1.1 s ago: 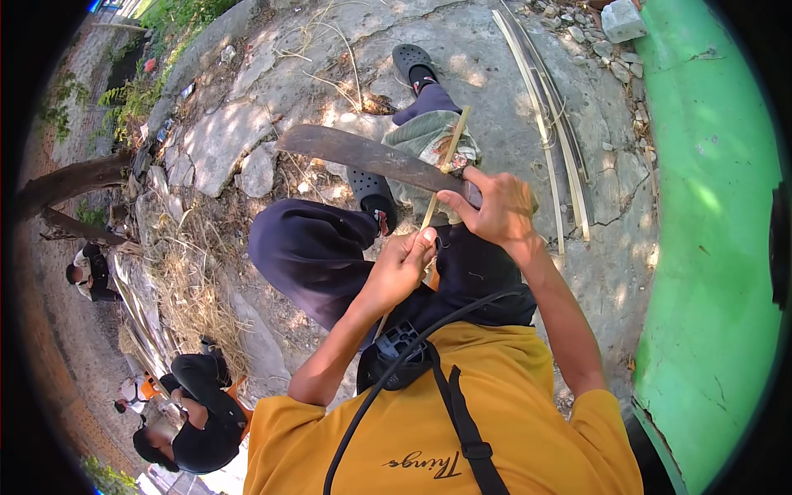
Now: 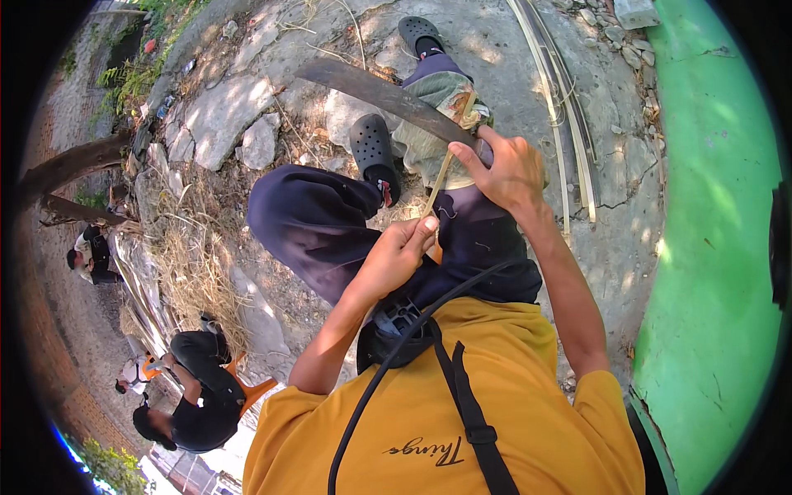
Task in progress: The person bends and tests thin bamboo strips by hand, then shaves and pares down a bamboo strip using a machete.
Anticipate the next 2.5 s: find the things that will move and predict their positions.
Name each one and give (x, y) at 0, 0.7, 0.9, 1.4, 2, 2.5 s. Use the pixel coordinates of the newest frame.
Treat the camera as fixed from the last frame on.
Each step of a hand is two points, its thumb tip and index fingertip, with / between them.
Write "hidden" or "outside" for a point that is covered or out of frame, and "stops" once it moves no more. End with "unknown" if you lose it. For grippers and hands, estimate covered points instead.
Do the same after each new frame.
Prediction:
machete with a dark blade: (406, 106) (396, 139) (406, 119) (393, 144) (397, 133) (414, 111)
thin bamboo strip: (431, 203) (436, 183) (427, 203) (434, 171) (433, 186) (439, 181)
left hand: (432, 218)/(419, 248) (438, 192)/(428, 222) (429, 216)/(421, 244) (440, 170)/(433, 200) (437, 194)/(430, 226) (438, 187)/(426, 214)
right hand: (449, 151)/(480, 145) (447, 166)/(477, 162) (451, 156)/(481, 161) (448, 172)/(478, 165) (451, 164)/(484, 160) (466, 159)/(490, 162)

